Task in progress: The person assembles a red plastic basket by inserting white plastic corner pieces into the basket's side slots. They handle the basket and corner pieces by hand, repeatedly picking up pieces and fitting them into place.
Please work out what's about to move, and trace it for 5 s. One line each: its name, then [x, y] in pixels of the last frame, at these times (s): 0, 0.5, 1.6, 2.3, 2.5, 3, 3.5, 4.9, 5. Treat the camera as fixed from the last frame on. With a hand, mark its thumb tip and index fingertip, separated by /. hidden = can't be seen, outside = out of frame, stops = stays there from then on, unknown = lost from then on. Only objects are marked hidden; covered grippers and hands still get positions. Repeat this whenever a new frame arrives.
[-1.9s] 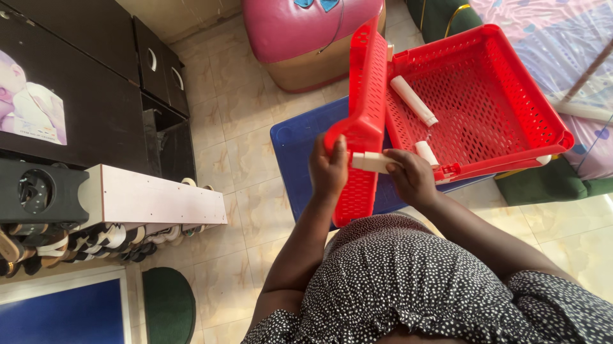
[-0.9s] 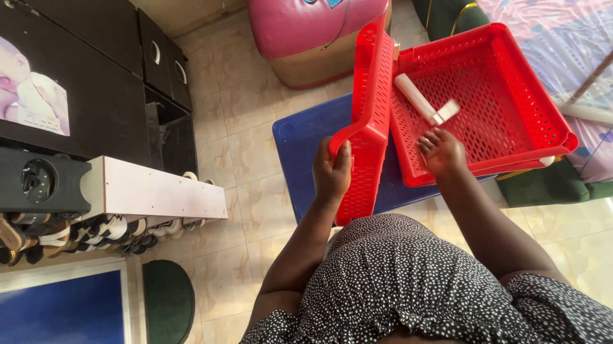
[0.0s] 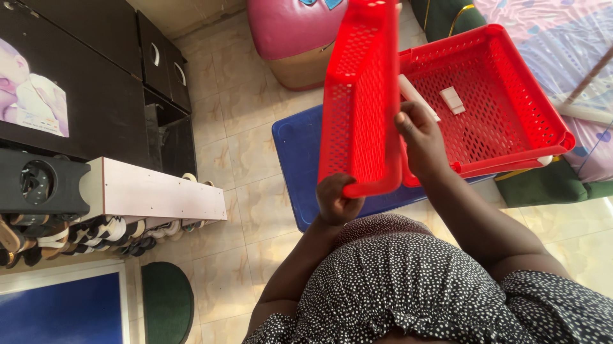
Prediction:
red perforated plastic basket tray: [362, 105] [371, 103] [340, 92] [359, 103] [360, 101] [367, 101] [367, 100] [366, 106] [365, 105]
short white plastic corner piece: [398, 9] [405, 0] [354, 103] [375, 144] [374, 147] [374, 151] [372, 150] [369, 154] [369, 154]
short white plastic corner piece: hidden hidden [343, 7] [379, 27] [383, 28] [393, 31] stops
left hand: [362, 186]/[353, 180] [360, 207]/[358, 185] [345, 139]/[346, 128] [360, 170]/[349, 150] [360, 162]/[319, 134] [387, 184]/[366, 130] [375, 175]/[363, 123] [371, 176]/[351, 118] [371, 176]/[351, 118]
right hand: [398, 116]/[391, 111] [383, 130]/[391, 128] [360, 200]/[366, 191] [374, 154]/[382, 134] [373, 157]/[381, 138] [366, 171]/[373, 137] stops

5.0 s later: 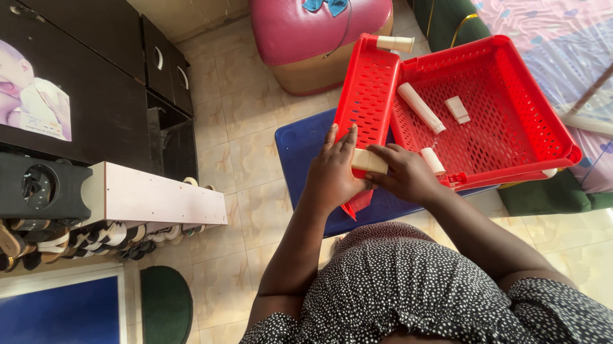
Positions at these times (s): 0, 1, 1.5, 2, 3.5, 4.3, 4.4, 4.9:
red perforated plastic basket tray: [366, 113] [355, 115] [367, 113] [366, 112] [366, 118] [361, 107] [360, 108] [344, 132]
short white plastic corner piece: [369, 161] [373, 166] [412, 142] [448, 138] [437, 117] stops
short white plastic corner piece: [396, 44] [381, 42] [394, 42] [394, 42] [393, 43] [373, 24] [372, 25] [339, 69]
left hand: [371, 182]/[351, 125] [361, 184]/[336, 123] [375, 175]/[360, 140] [376, 174]/[361, 142] [345, 159]/[342, 139] [363, 185]/[358, 152] [364, 187]/[360, 155] [347, 151]/[335, 133]
right hand: [368, 178]/[370, 146] [378, 184]/[381, 152] [414, 153]/[417, 141] [454, 134]/[443, 138] [373, 162]/[385, 126] [371, 158]/[391, 116] [370, 158]/[393, 118] [359, 187]/[392, 138]

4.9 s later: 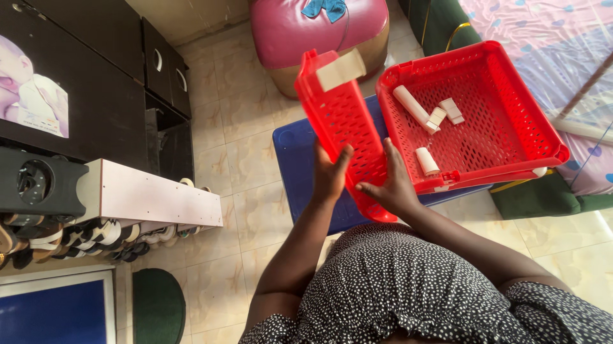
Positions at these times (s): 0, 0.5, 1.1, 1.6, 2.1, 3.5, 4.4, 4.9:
red perforated plastic basket tray: [345, 132] [347, 126] [352, 120] [353, 117] [349, 113] [343, 115] [368, 108] [367, 108]
short white plastic corner piece: [341, 70] [355, 104] [380, 165] [378, 182] [375, 182] [363, 186] [381, 187] [379, 187]
left hand: [348, 149]/[336, 132] [345, 156]/[337, 143] [366, 180]/[327, 157] [365, 176]/[361, 171] [354, 176]/[353, 167] [349, 178]/[344, 179] [369, 175]/[365, 175] [365, 174]/[361, 175]
right hand: [358, 186]/[392, 138] [372, 179]/[397, 135] [377, 176]/[390, 145] [380, 174]/[381, 171] [372, 181]/[380, 174] [368, 180]/[370, 174] [377, 198]/[378, 174] [374, 200]/[374, 175]

